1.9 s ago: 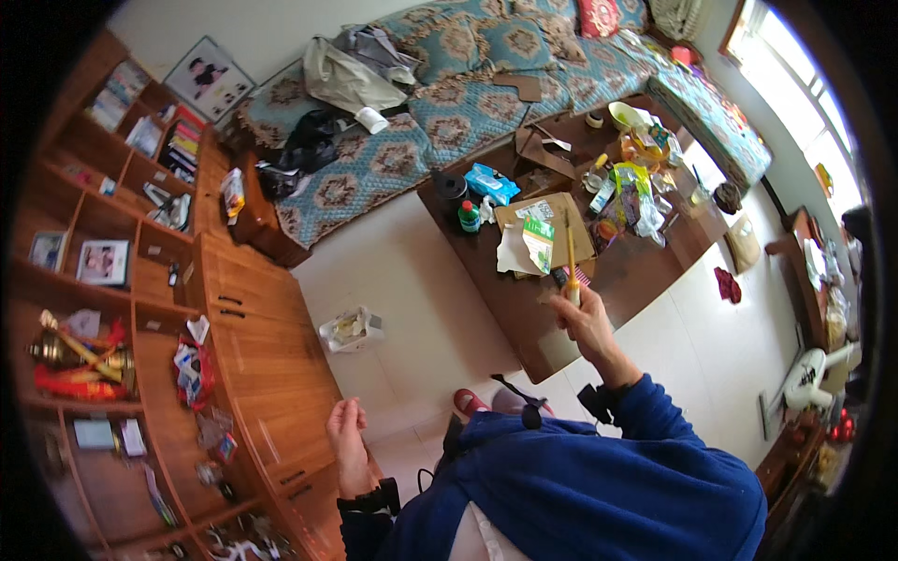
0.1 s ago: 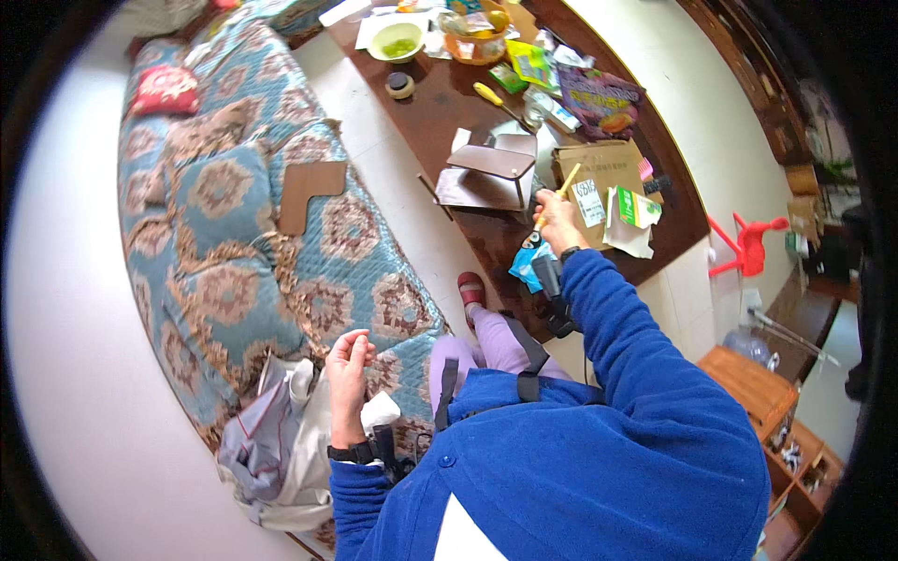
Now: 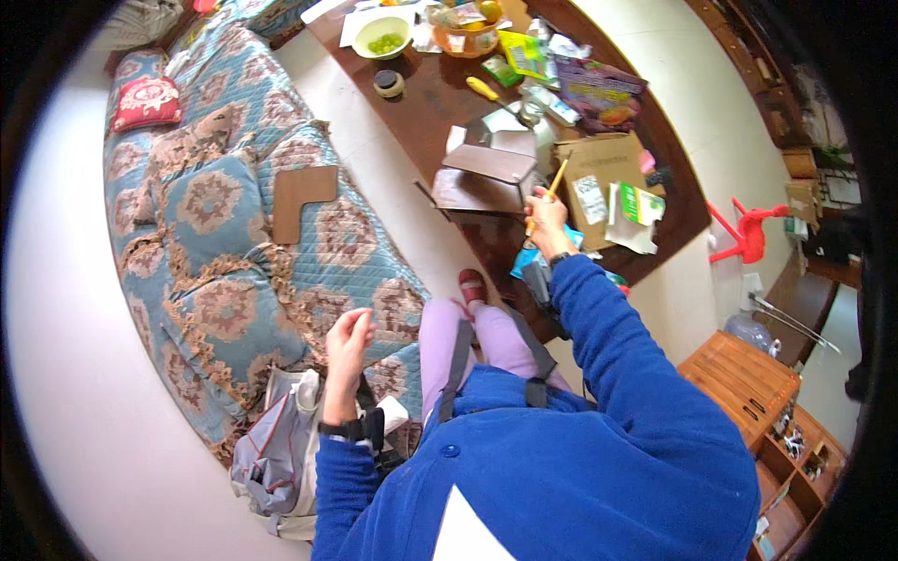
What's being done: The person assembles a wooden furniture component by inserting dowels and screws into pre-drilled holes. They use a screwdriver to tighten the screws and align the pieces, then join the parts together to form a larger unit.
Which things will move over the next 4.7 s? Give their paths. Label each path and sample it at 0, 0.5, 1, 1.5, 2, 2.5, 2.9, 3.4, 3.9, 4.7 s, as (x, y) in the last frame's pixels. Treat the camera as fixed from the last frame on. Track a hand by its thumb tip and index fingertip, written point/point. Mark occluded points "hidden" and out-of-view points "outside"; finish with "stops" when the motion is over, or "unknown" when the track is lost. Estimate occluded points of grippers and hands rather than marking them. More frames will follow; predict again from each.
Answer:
slim amber screwdriver: (547, 195) (541, 195) (500, 247) (381, 333) (380, 320) (369, 316) (374, 309) (351, 345) (348, 334) (336, 332)
partly assembled wooden shelf: (487, 170) (487, 174) (461, 191) (358, 263) (365, 264) (363, 259) (345, 245) (335, 250) stops
left hand: (367, 314)/(372, 311) (413, 210)/(395, 188) (391, 203)/(397, 201) (315, 217)/(320, 216) (315, 254)/(310, 236) (344, 234)/(364, 257) (326, 246)/(340, 251) (319, 257)/(332, 251) (320, 255)/(333, 248) (325, 258)/(342, 242)
right hand: (526, 199)/(533, 188) (516, 205)/(524, 197) (479, 237)/(485, 231) (370, 309)/(376, 310) (364, 304)/(366, 305) (347, 300)/(350, 298) (352, 312)/(367, 306) (351, 360)/(353, 354) (350, 352)/(350, 338) (335, 349)/(343, 336)

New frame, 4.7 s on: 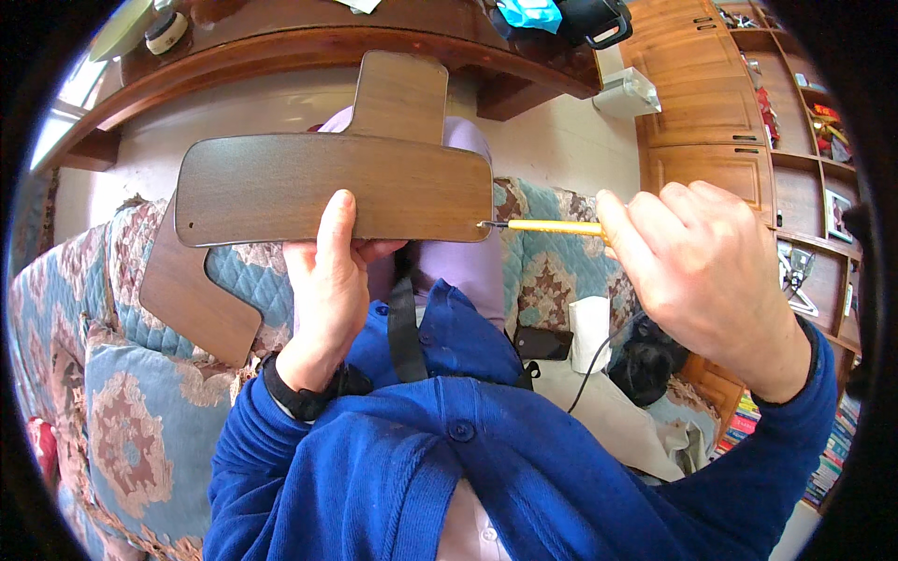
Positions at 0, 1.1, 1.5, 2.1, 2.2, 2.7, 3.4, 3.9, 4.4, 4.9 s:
slim amber screwdriver: (586, 229) (605, 211) (593, 204) (592, 209) (592, 207) (584, 218) (583, 244) (594, 234) (590, 227) (583, 232)
partly assembled wooden shelf: (337, 185) (330, 189) (325, 187) (322, 186) (324, 186) (326, 186) (318, 191) (305, 191) stops
left hand: (343, 192)/(327, 157) (327, 194)/(316, 159) (327, 195)/(310, 156) (320, 195)/(319, 171) (321, 198)/(322, 175) (325, 195)/(324, 176) (338, 192)/(333, 161) (323, 194)/(322, 164) (325, 191)/(317, 157) (327, 192)/(327, 164)
right hand: (637, 248)/(622, 199) (653, 226)/(642, 187) (644, 216)/(626, 176) (647, 222)/(623, 180) (647, 221)/(621, 177) (636, 228)/(615, 189) (609, 273)/(621, 239) (628, 256)/(625, 218) (639, 242)/(634, 211) (626, 254)/(639, 242)

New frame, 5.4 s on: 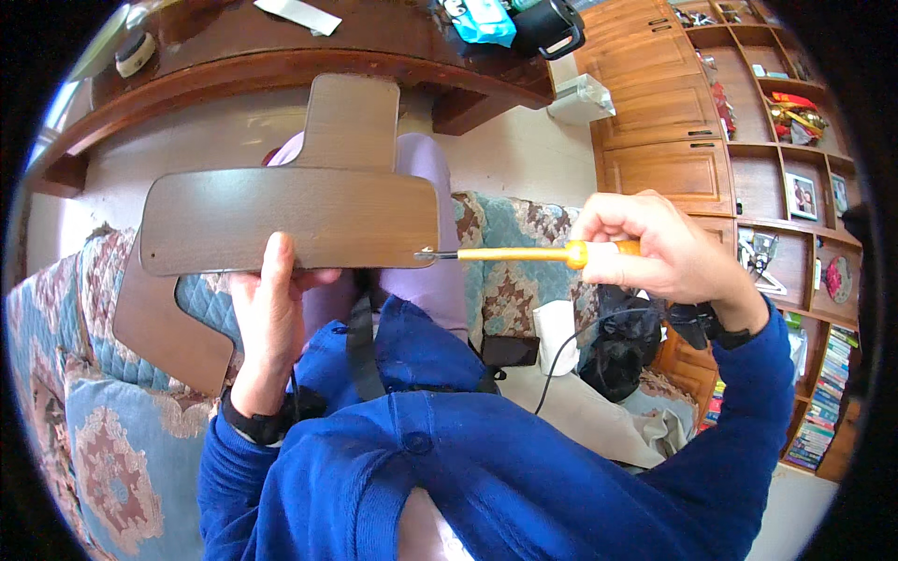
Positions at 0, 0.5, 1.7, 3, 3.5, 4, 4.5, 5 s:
slim amber screwdriver: (554, 254) (540, 288) (433, 251) (433, 283) (414, 265) (443, 216) (448, 285) (451, 287)
partly assembled wooden shelf: (292, 217) (317, 213) (291, 207) (298, 213) (293, 212) (292, 213) (294, 211) (284, 212)
left hand: (274, 236)/(283, 216) (420, 371)/(426, 364) (299, 221)/(323, 241) (332, 221)/(348, 241) (335, 220)/(346, 237) (331, 219)/(347, 233) (337, 215)/(348, 230) (340, 214)/(351, 229)
right hand: (583, 278)/(585, 253) (575, 311)/(567, 274) (441, 256)/(427, 230) (448, 244)/(464, 239) (442, 243)/(456, 232) (452, 243)/(466, 225) (457, 245)/(472, 238) (456, 245)/(463, 234)

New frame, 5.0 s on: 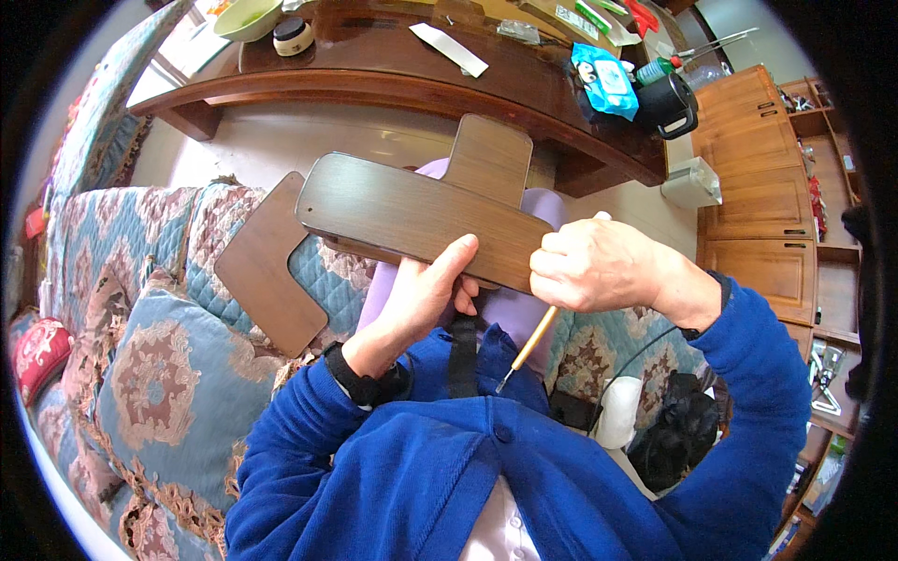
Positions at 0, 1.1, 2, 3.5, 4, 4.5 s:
slim amber screwdriver: (543, 324) (619, 226) (607, 274) (592, 260) (600, 244) (444, 84)
partly assembled wooden shelf: (424, 220) (426, 226) (532, 212) (440, 212) (475, 198) (461, 197)
left hand: (468, 237)/(472, 253) (453, 239)/(459, 252) (533, 265)/(514, 255) (336, 214)/(334, 184) (386, 196)/(382, 170) (392, 198)/(390, 190)
right hand: (556, 290)/(564, 282) (565, 251)/(565, 244) (540, 259)/(520, 245) (562, 249)/(557, 245) (591, 262)/(590, 248) (482, 142)/(483, 126)

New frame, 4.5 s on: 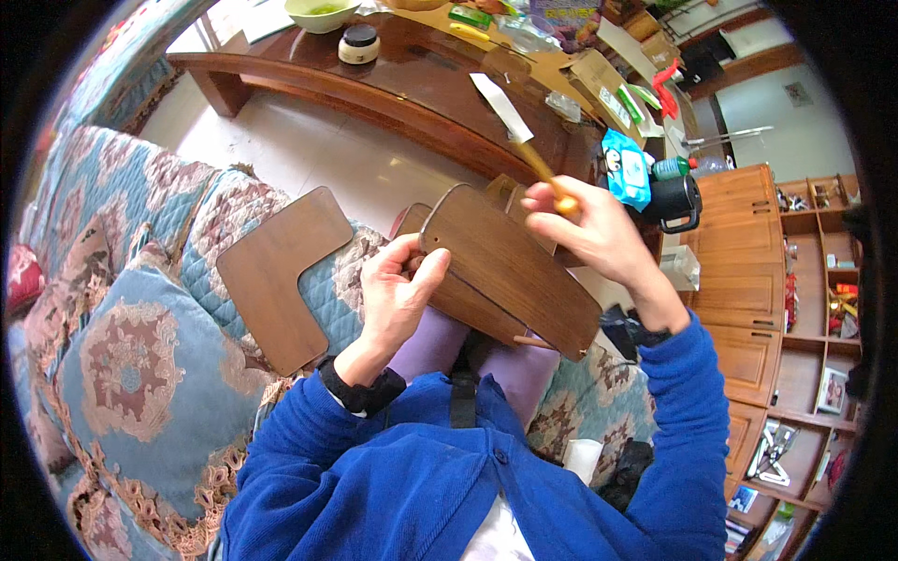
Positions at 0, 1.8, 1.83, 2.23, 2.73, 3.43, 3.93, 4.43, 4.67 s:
slim amber screwdriver: (550, 182) (562, 154) (562, 154) (570, 141) stops
partly assembled wooden shelf: (508, 271) (467, 302) (466, 303) (442, 334) (453, 328) (458, 321) (451, 332) (458, 313) (462, 294)
small clear hardware bag: (564, 107) (564, 107) (564, 107) (564, 104) (569, 102) (582, 120) (592, 134) stops
silver hex key: hidden hidden hidden hidden hidden (544, 115) (539, 110) (591, 128) (647, 249)
left hand: (445, 255)/(442, 245) (349, 276)/(359, 253) (353, 276)/(353, 250) (301, 313)/(311, 279) (328, 335)/(316, 291) (335, 328)/(327, 283) (312, 332)/(316, 285) (334, 260)/(331, 217) (347, 232)/(352, 193)
right hand: (537, 226)/(538, 208) (557, 168)/(559, 160) (560, 168)/(561, 160) (564, 125)/(569, 120) (579, 103)/(580, 103) (580, 122)/(581, 121) (538, 112)/(545, 116) (593, 123)/(585, 116) (655, 239)/(643, 230)

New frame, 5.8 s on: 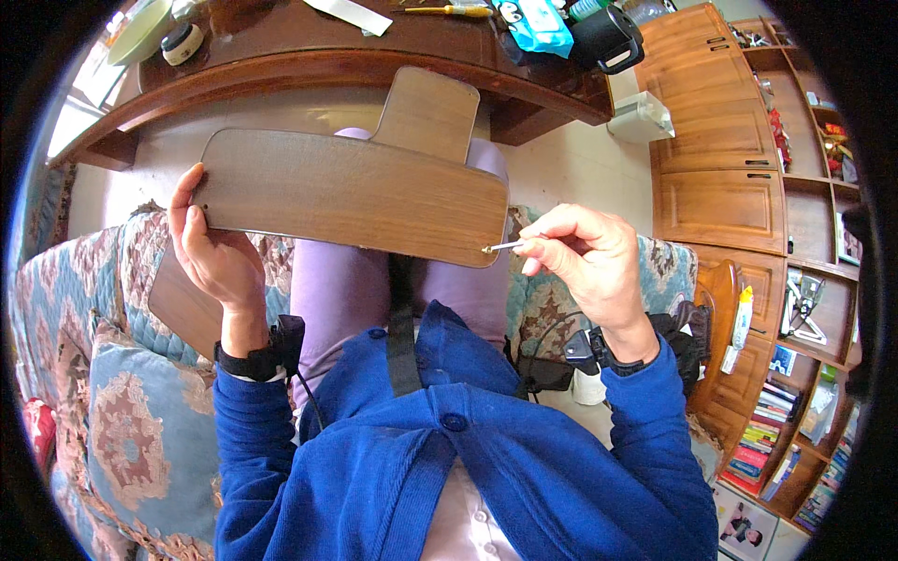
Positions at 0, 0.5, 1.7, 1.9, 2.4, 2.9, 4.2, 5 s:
silver hex key: (511, 244) (513, 249) (504, 252) (503, 255) (509, 259) (488, 257) (502, 265) (499, 261)
left hand: (187, 212)/(194, 167) (188, 212)/(193, 166) (194, 212)/(197, 165) (194, 212)/(196, 165) (193, 211)/(199, 163) (193, 206)/(202, 159) (214, 195)/(213, 151) (209, 180)/(221, 135)
right hand: (525, 249)/(524, 240) (524, 254)/(522, 249) (525, 254)/(522, 247) (519, 261)/(527, 255) (511, 270)/(515, 241) (543, 261)/(510, 242) (516, 265)/(537, 300) (565, 282)/(549, 268)

